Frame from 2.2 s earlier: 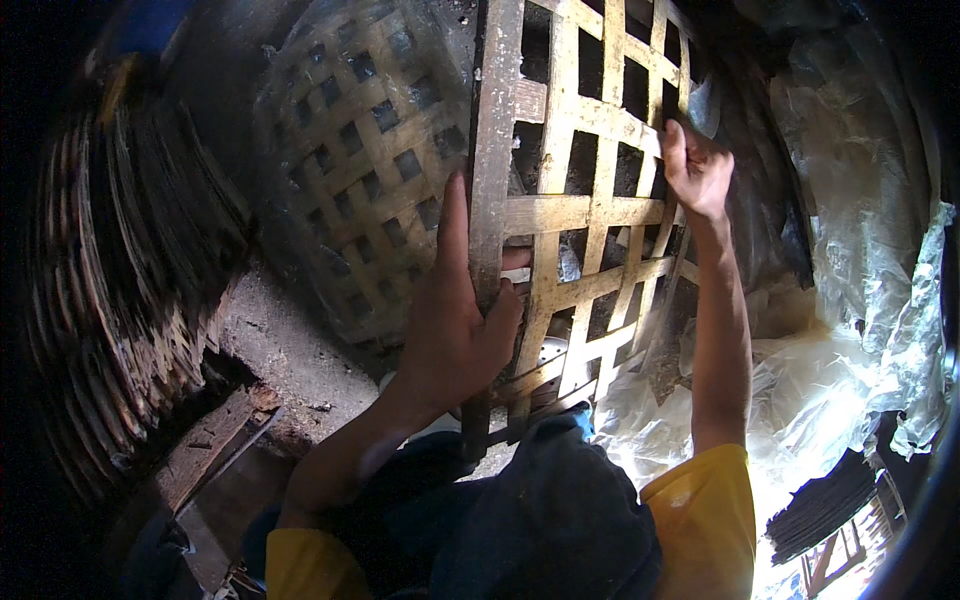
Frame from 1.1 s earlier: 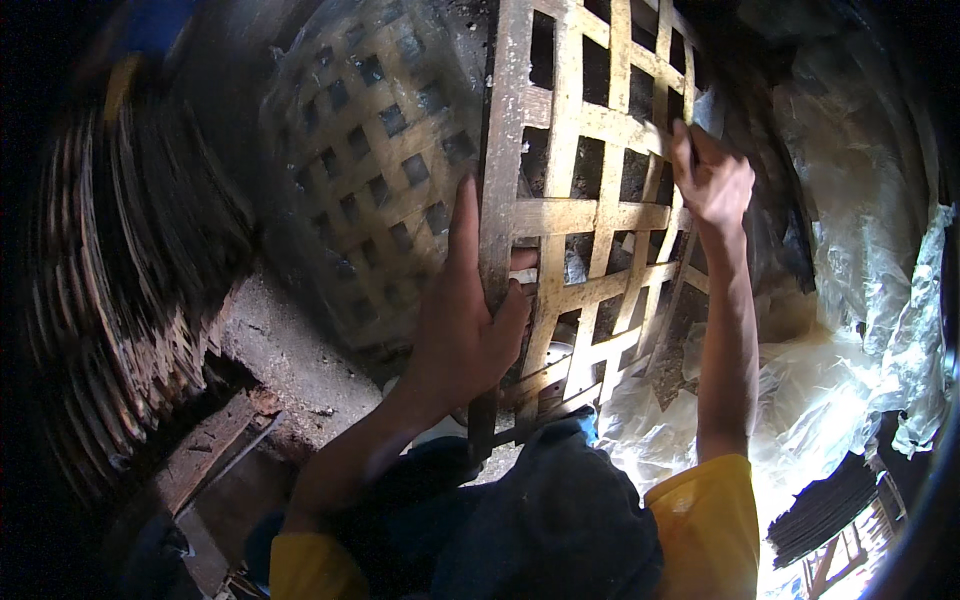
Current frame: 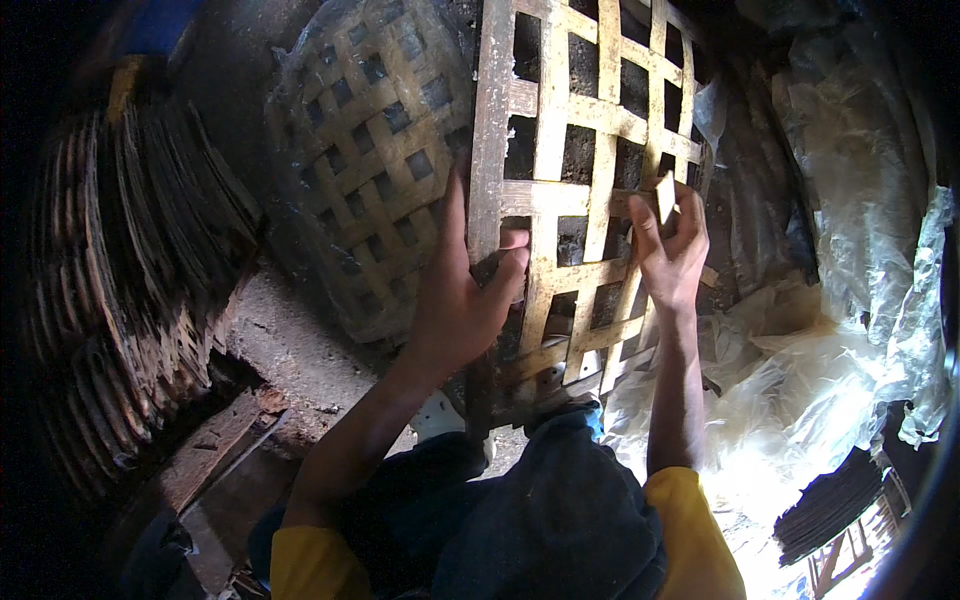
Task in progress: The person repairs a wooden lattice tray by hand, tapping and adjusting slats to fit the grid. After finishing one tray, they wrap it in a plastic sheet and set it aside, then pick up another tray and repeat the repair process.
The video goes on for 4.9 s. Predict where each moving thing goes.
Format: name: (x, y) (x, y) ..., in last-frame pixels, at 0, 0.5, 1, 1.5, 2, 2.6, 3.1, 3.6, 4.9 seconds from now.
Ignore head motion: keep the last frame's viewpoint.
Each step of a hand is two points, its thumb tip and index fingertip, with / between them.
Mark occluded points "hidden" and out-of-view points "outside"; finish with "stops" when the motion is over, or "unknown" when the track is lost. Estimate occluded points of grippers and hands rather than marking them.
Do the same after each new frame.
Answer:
woven bamboo lattice tray with dark frame: (588, 192) (456, 152) (494, 158) (629, 210) (668, 229) (610, 204) (638, 227) (344, 214) (377, 157)
short flat bamboo stick: (666, 202) (715, 246) (727, 209) (861, 352) (906, 395) (859, 293) (894, 425) (759, 472) (489, 135)
left hand: (524, 248)/(474, 176) (240, 123)/(287, 106) (307, 152)/(343, 147) (464, 151)/(481, 167) (519, 182)/(523, 185) (453, 185)/(467, 204) (487, 186)/(504, 205) (291, 111)/(352, 83) (276, 194)/(271, 206)
right hand: (632, 202)/(658, 187) (691, 243)/(700, 237) (692, 196)/(677, 178) (808, 325)/(804, 246) (845, 346)/(842, 289) (815, 260)/(802, 219) (845, 336)/(844, 276) (445, 573)/(525, 552) (491, 156)/(499, 139)

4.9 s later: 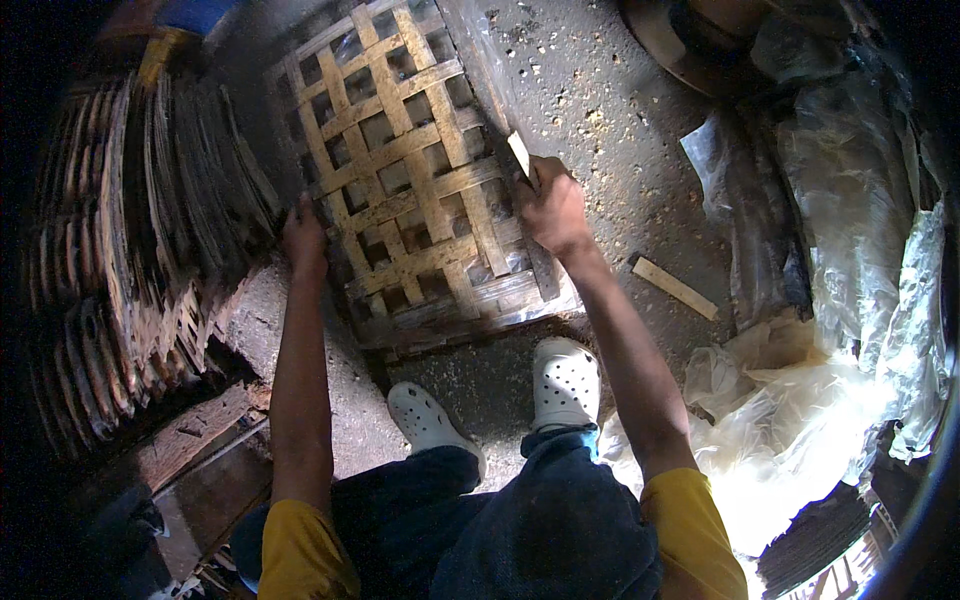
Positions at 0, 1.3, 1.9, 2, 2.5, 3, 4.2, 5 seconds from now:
woven bamboo lattice tray with dark frame: (408, 168) (432, 177) stops
clear plastic sheet: hidden hidden hidden hidden (811, 471) (770, 445) (421, 355) (264, 88)
short flat bamboo stick: (523, 159) (691, 282) (690, 315) stops
left hand: (303, 190)/(295, 201) (292, 320)/(296, 306) (155, 306)/(127, 308) (159, 293)/(128, 293) (168, 287)/(145, 280) (168, 282)/(144, 270) unknown
right hand: (519, 180)/(527, 166) (696, 296)/(715, 276) (702, 248)/(714, 225) (693, 262)/(709, 238) unknown

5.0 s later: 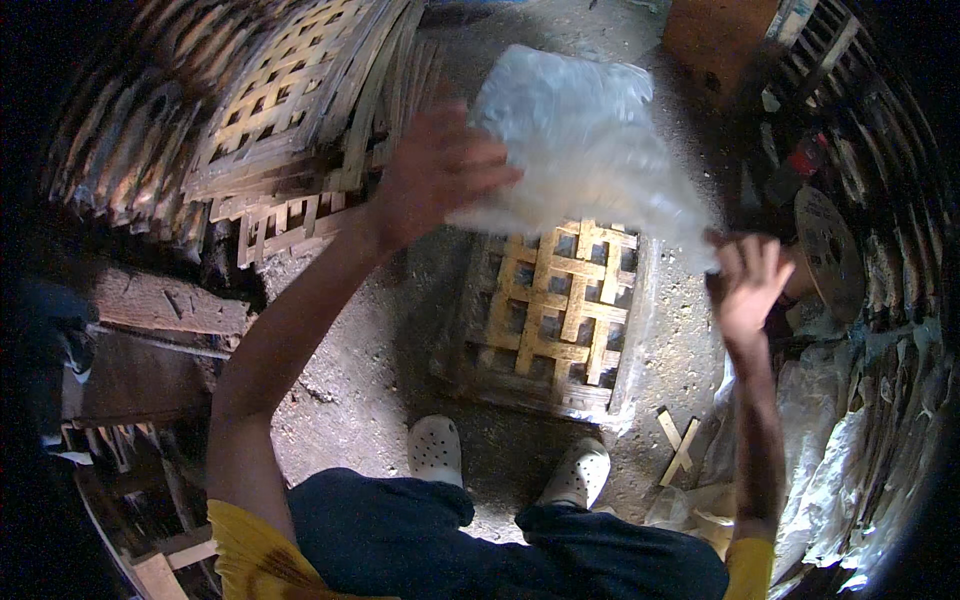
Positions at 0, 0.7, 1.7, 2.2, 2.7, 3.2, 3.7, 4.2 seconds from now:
clear plastic sheet: (578, 150) (552, 242) (539, 111) (563, 223) (564, 263) (559, 281) (554, 281) (547, 281)
left hand: (489, 187)/(508, 173) (459, 278)/(464, 251) (383, 24)/(399, 17) (443, 66)/(457, 77) (470, 238)/(473, 260) (449, 294)/(447, 289) (455, 276)/(448, 290) (441, 278)/(429, 279)
right hand: (718, 268)/(721, 241) (654, 340)/(654, 331) (659, 149)/(652, 143) (664, 249)/(656, 251) (648, 288)/(639, 291) (658, 291)/(650, 292) (654, 296)/(652, 311) (654, 298)/(655, 306)

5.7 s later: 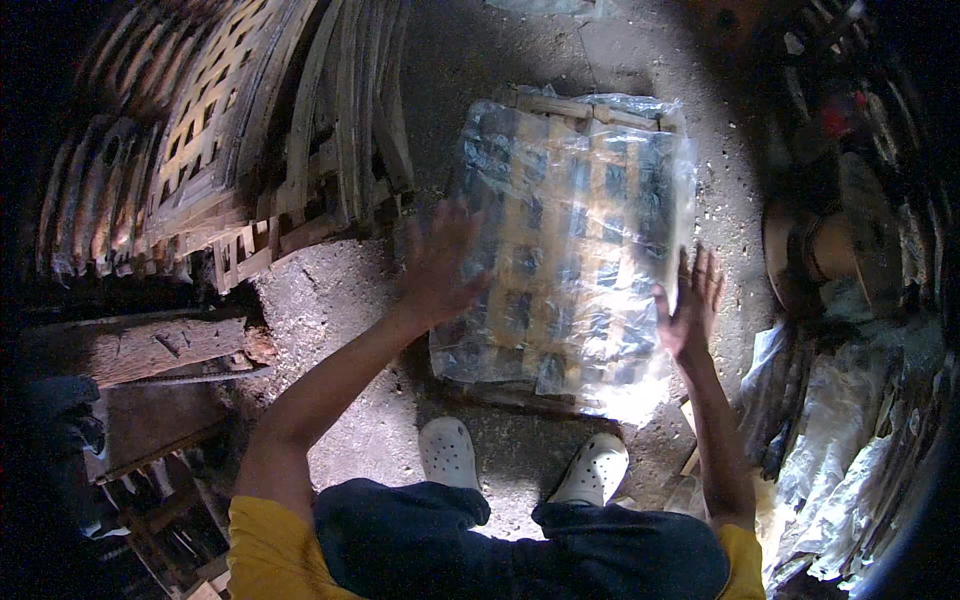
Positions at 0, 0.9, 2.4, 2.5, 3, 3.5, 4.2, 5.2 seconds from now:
woven bamboo lattice tray with wide speckled rim: (213, 105) (213, 105) (213, 105) (213, 105) (213, 105) (213, 105) (212, 91) (191, 52)
left hand: (491, 277)/(477, 221) (547, 222)/(532, 176) (468, 153)/(456, 158) (464, 148)/(456, 156) (544, 248)/(540, 199) (472, 239)/(458, 203) (240, 207)/(207, 163) (169, 95)/(169, 56)
right hand: (645, 287)/(677, 247) (633, 211)/(659, 174) (675, 198)/(691, 186) (677, 197)/(691, 191) (583, 266)/(590, 218) (609, 256)/(620, 213) (694, 278)/(715, 244) (692, 295)/(714, 262)

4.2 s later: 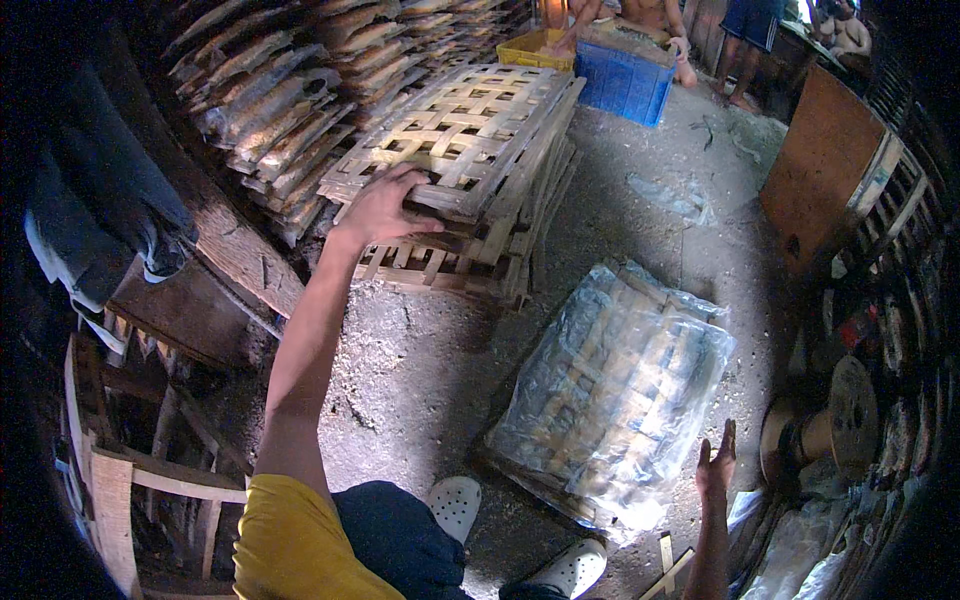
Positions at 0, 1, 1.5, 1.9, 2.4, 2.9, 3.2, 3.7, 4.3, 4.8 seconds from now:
woven bamboo lattice tray with wide speckled rim: (458, 132) (469, 93) outside (795, 222) (739, 351) (707, 428) (712, 431) (701, 430) (744, 454) (750, 452)
short flat bamboo stick: (666, 559) (666, 559) (666, 559) (666, 559) (666, 559) (666, 559) (683, 567) (775, 495) (810, 488) (814, 492)
left hand: (434, 228)/(424, 178) (448, 111)/(470, 87) outside (758, 113)/(752, 97) (739, 240)/(733, 232) (726, 322)/(714, 311) (728, 334)/(722, 325) (717, 318)/(694, 291) (742, 409)/(735, 365) (762, 401)/(752, 358)
right hand: (702, 443)/(727, 420) (696, 458)/(721, 436) (695, 511)/(723, 502) (629, 557)/(662, 552) (619, 557)/(651, 553) (652, 566)/(664, 563) (671, 573)/(672, 576) (758, 504)/(769, 492) (782, 506)/(796, 493) (784, 505)/(799, 494)

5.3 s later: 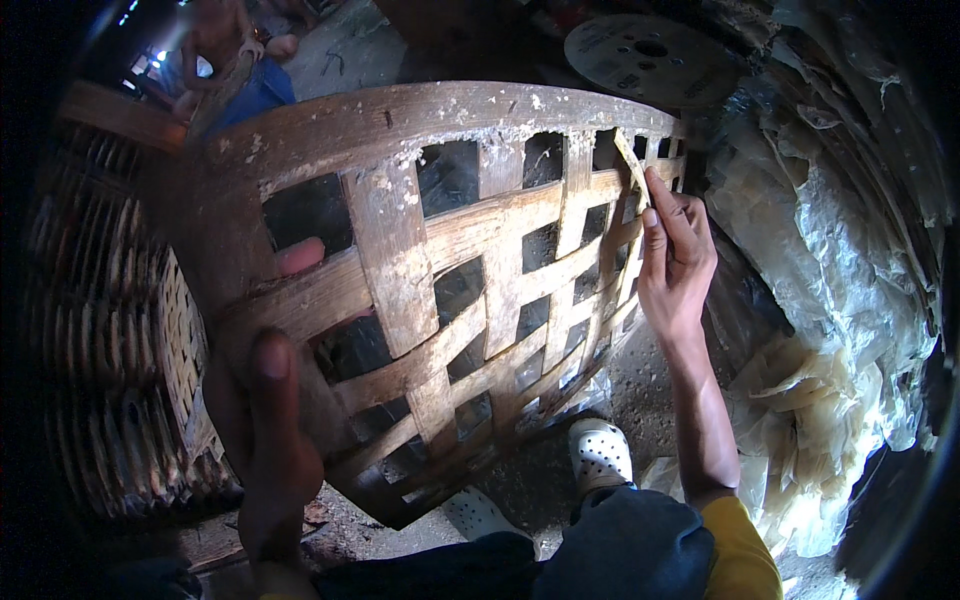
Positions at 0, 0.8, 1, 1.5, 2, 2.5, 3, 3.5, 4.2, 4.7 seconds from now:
woven bamboo lattice tray with wide speckled rim: (480, 277) (487, 286) (473, 284) (471, 275) (482, 275) (495, 243) (494, 230) (512, 231) (514, 215) (494, 219)
short flat bamboo stick: (634, 171) (681, 179) (638, 176) (633, 178) (623, 188) (722, 209) (692, 169) (683, 171) (593, 144) (673, 159)
left hand: (272, 337)/(296, 273) (245, 365)/(260, 305) (242, 361)/(255, 307) (238, 338)/(254, 291) (254, 335)/(274, 274) (266, 284)/(297, 222) (266, 210)/(309, 157) (290, 234)/(321, 183) (301, 205)/(339, 149) (305, 226)/(332, 146)
right hand: (648, 214)/(650, 172) (677, 209)/(684, 183) (654, 218)/(659, 179) (646, 229)/(646, 191) (644, 212)/(607, 239) (722, 226)/(691, 226) (691, 228)/(700, 182) (682, 231)/(685, 183) (632, 223)/(627, 150) (684, 221)/(687, 170)

